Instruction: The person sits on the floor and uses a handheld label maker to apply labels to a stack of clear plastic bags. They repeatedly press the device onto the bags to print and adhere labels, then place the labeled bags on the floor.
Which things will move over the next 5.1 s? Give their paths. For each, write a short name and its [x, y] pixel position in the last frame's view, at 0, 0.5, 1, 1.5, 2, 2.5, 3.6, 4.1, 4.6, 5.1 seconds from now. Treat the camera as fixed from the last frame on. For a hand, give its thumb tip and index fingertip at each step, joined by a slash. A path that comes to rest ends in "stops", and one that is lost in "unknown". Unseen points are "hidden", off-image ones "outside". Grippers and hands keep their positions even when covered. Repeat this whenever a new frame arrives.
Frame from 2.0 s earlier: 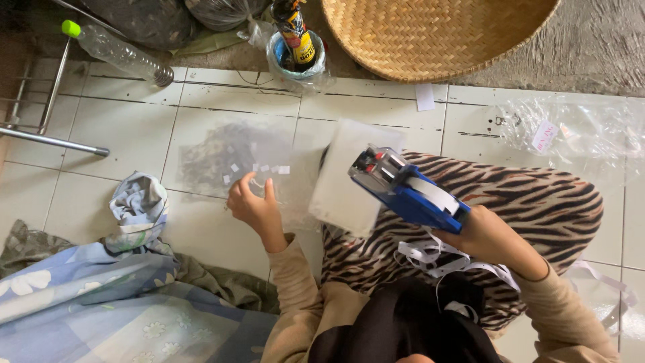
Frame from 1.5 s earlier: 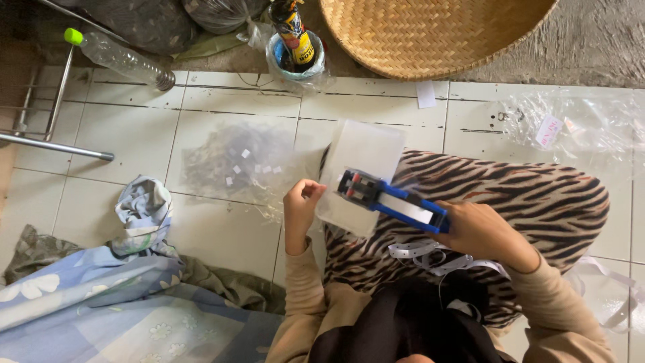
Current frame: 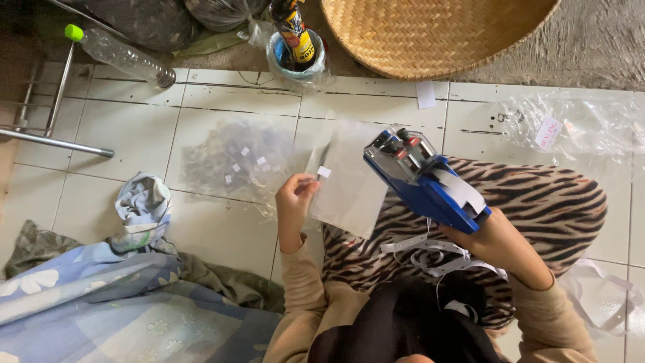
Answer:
blue handheld label gun: [423, 182] [376, 202] [427, 195] [402, 200] [405, 211] [426, 197] [399, 202] [414, 211] [396, 208] [406, 215]
clear plastic bag: hidden [360, 175] [360, 179] [275, 170] hidden hidden hidden hidden hidden hidden
clear plastic bag: hidden hidden hidden [358, 180] [361, 178] [325, 178] hidden hidden hidden hidden
clear plastic bag: hidden hidden hidden hidden hidden hidden [358, 180] [359, 183] [274, 171] hidden
clear plastic bag: hidden hidden hidden hidden hidden hidden hidden hidden [358, 181] [338, 181]
left hand: [314, 182]/[310, 179] [323, 188]/[318, 178] [333, 183]/[325, 176] [288, 178]/[274, 167] [328, 184]/[321, 181] [297, 180]/[290, 179] [318, 194]/[302, 182] [327, 190]/[317, 192] [289, 188]/[272, 182] [306, 188]/[299, 190]
right hand: [444, 231]/[445, 211] [420, 237]/[420, 213] [449, 240]/[454, 226] [428, 245]/[434, 233] [441, 251]/[446, 238] [443, 244]/[445, 226] [424, 247]/[427, 234] [439, 252]/[444, 239] [422, 252]/[426, 240] [435, 255]/[440, 244]

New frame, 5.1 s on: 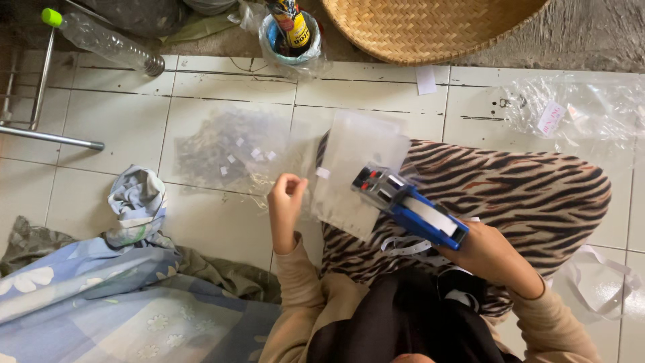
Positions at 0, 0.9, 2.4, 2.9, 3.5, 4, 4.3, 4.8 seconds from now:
blue handheld label gun: [408, 206] [419, 201] [379, 205] [409, 200] [396, 215] [404, 201] [386, 213] [427, 201]
clear plastic bag: hidden hidden [363, 170] [298, 172] hidden hidden hidden hidden
left hand: [304, 179]/[298, 181] [322, 178]/[314, 183] [293, 182]/[279, 173] [270, 185]/[264, 183] [322, 188]/[317, 189] [313, 190]/[294, 176] [331, 183]/[325, 183] [314, 178]/[311, 178]
right hand: [438, 247]/[443, 235] [443, 245]/[451, 233] [413, 242]/[421, 228] [433, 245]/[442, 236] [434, 252]/[435, 226] [431, 247]/[435, 231] [425, 249]/[429, 222] [446, 251]/[451, 237]

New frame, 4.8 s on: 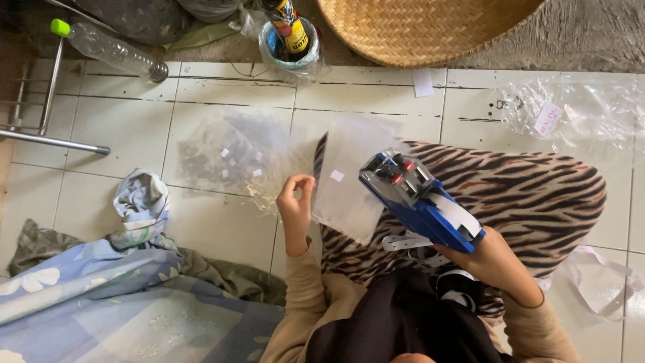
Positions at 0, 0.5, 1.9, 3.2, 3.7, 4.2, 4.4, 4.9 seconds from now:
blue handheld label gun: [419, 201] [381, 203] [404, 208] [394, 222] [390, 210] [401, 232] [414, 229] [371, 222]
clear plastic bag: hidden hidden hidden hidden [357, 180] [358, 186] [299, 174] hidden
left hand: [309, 180]/[307, 180] [322, 189]/[312, 186] [287, 188]/[265, 179] [314, 189]/[309, 190] [308, 193]/[291, 180] [316, 188]/[312, 188] [267, 179]/[258, 179] [319, 192]/[315, 192]
right hand: [438, 250]/[444, 236] [416, 245]/[421, 225] [426, 253]/[432, 238] [424, 261]/[429, 239] [410, 255]/[418, 241] [429, 269]/[430, 250] [428, 271]/[427, 248] [408, 264]/[406, 237]

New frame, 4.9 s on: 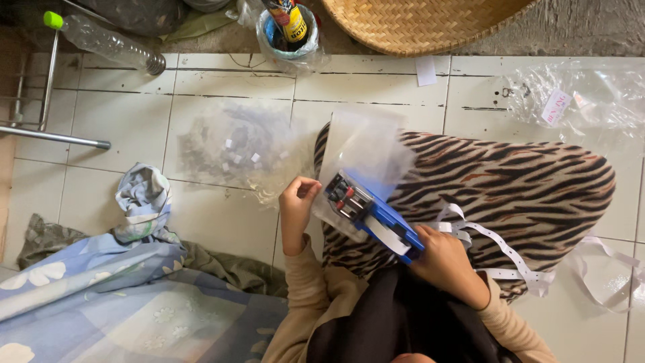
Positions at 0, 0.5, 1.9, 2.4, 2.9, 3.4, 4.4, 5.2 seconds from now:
blue handheld label gun: [373, 215] [407, 218] [376, 219] [421, 216] [405, 225] [408, 214] [412, 217] [420, 217]
clear plastic bag: [361, 176] [269, 163] hidden hidden hidden hidden hidden hidden
clear plastic bag: hidden hidden hidden hidden hidden hidden [356, 181] [322, 174]
left hand: [320, 185]/[316, 184] [273, 177]/[254, 170] [320, 191]/[316, 190] [316, 187]/[313, 187] [318, 188]/[315, 188] [302, 189]/[286, 175] [275, 180]/[260, 176] [283, 178]/[278, 181]
right hand: [410, 258]/[408, 230] [420, 263]/[421, 244] [412, 261]/[415, 236] [435, 263]/[434, 246] [435, 265]/[442, 243] [425, 263]/[426, 246] [427, 263]/[429, 242] [436, 261]/[441, 248]

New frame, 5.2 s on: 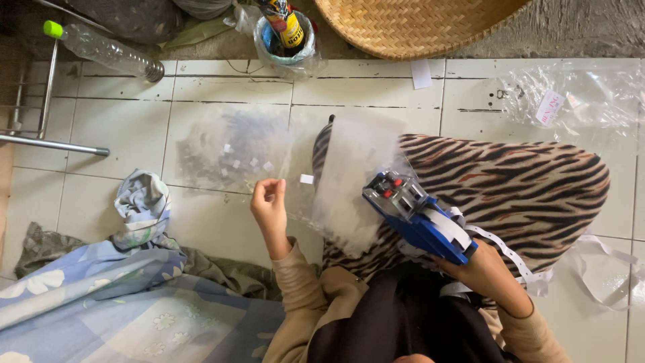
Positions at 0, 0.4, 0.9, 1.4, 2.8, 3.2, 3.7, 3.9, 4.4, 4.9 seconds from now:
blue handheld label gun: [418, 217] [390, 214] [415, 225] [382, 222] [425, 226] [393, 217] [416, 227] [413, 222] [370, 226] [409, 225]
clear plastic bag: hidden [362, 180] [343, 185] hidden hidden hidden hidden hidden hidden hidden
clear plastic bag: hidden hidden hidden hidden hidden [359, 183] [346, 188] [311, 182] hidden hidden
left hand: [282, 181]/[277, 184] [323, 199]/[309, 191] [303, 186]/[300, 188] [310, 190]/[299, 186] [301, 184]/[299, 183] [316, 196]/[304, 184] [311, 190]/[306, 190] [282, 183]/[276, 182] [313, 195]/[309, 195] [310, 203]/[292, 186]
right hand: [435, 261]/[440, 247] [411, 257]/[420, 244] [436, 268]/[439, 248] [410, 261]/[414, 244] [443, 265]/[446, 246] [417, 261]/[424, 246] [433, 270]/[433, 250] [430, 268]/[430, 238] [409, 263]/[410, 240] [428, 269]/[430, 253]

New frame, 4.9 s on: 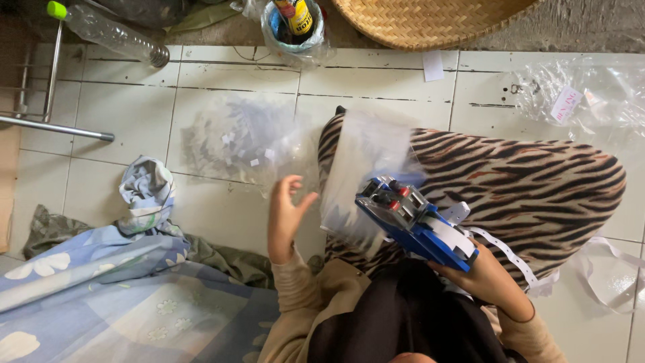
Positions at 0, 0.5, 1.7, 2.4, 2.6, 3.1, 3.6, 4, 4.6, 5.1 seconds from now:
blue handheld label gun: [414, 223] [385, 230] [419, 230] [388, 233] [410, 235] [386, 231] [407, 228] [392, 225] [416, 220] [388, 229]
clear plastic bag: hidden hidden hidden [369, 181] [344, 186] hidden hidden hidden hidden hidden
clear plastic bag: hidden hidden hidden hidden hidden [368, 182] [317, 182] hidden hidden hidden
clear plastic bag: hidden hidden hidden hidden hidden hidden hidden [366, 183] [301, 177] [277, 165]
left hand: [314, 197]/[296, 180] [332, 195]/[329, 193] [305, 187]/[301, 186] [331, 196]/[326, 197] [308, 189]/[304, 190] [326, 203]/[321, 199] [286, 191]/[278, 188] [327, 206]/[322, 203] [275, 188]/[259, 185] [334, 199]/[330, 198]
right hand: [432, 268]/[435, 252] [420, 266]/[420, 239] [440, 269]/[451, 255] [437, 266]/[428, 235] [445, 270]/[445, 247] [423, 262]/[421, 241] [435, 265]/[442, 244] [421, 261]/[429, 243] [443, 260]/[447, 240] [437, 257]/[427, 234]

